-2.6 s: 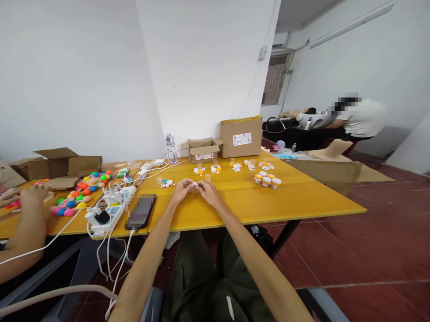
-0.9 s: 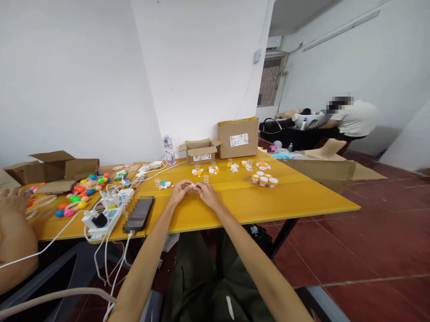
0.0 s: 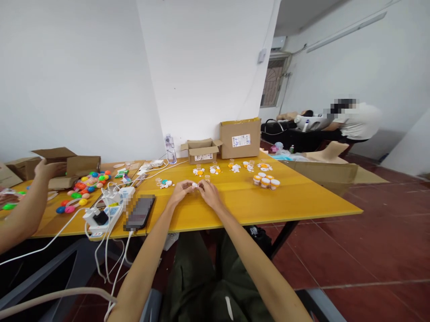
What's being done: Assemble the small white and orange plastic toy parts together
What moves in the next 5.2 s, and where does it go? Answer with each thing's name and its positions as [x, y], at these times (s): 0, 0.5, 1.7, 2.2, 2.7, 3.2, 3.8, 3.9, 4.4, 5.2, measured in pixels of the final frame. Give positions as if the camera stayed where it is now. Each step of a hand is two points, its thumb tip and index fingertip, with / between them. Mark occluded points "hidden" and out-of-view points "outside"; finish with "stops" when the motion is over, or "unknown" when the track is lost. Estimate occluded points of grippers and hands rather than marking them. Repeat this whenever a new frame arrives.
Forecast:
white and orange round toy body: hidden hidden hidden [204, 185] [204, 184] [195, 188] [196, 190] stops
small white plastic toy part: [194, 185] [193, 184] [195, 186] [222, 181] [214, 183] [217, 182] [205, 185] [203, 185] [202, 187] [198, 188]
left hand: [197, 187]/[196, 186] [195, 187]/[195, 184] [198, 188]/[195, 187] [198, 189]/[196, 187] [206, 189]/[202, 184] [198, 192]/[196, 190] [199, 194]/[196, 192] stops
right hand: [196, 188]/[195, 188] [195, 186]/[192, 187] [194, 188]/[192, 188] [218, 179]/[220, 181] [211, 186]/[210, 183] [213, 182]/[217, 182] [201, 187]/[204, 185] [200, 188]/[203, 186] [199, 189]/[200, 187] [198, 189]/[196, 190]

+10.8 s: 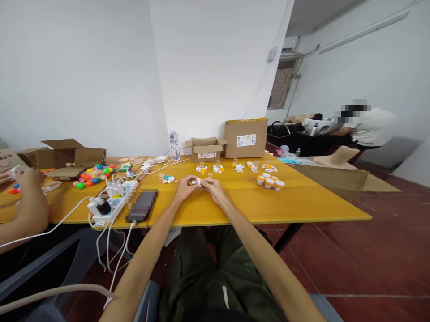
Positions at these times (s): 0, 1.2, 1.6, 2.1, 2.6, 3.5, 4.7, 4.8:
clear plastic toy cup: [210, 175] [210, 175] [210, 175] [210, 175] [208, 181] [203, 184] stops
right hand: [199, 181]/[199, 183] [198, 181]/[200, 185] [198, 179]/[200, 187] [211, 178]/[207, 170] [207, 179]/[206, 178] [201, 186]/[200, 182] stops

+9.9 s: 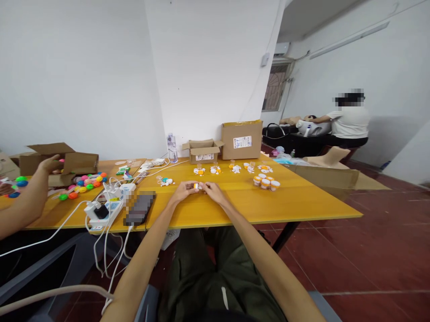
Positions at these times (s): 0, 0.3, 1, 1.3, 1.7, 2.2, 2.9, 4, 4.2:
white and orange round toy body: [196, 186] [196, 186] [196, 186] [196, 186] [196, 186] [197, 186] [213, 185] [249, 177] [249, 177]
clear plastic toy cup: [200, 186] [201, 186] [200, 186] [200, 186] [200, 186] [199, 189] [213, 191] [248, 182] [249, 181]
right hand: [197, 184]/[202, 192] [196, 185]/[201, 191] [196, 185]/[201, 191] [196, 186]/[200, 190] [196, 186]/[199, 190] [197, 189]/[198, 193] [211, 191]/[209, 184] [246, 181]/[247, 175] [248, 181]/[248, 174]

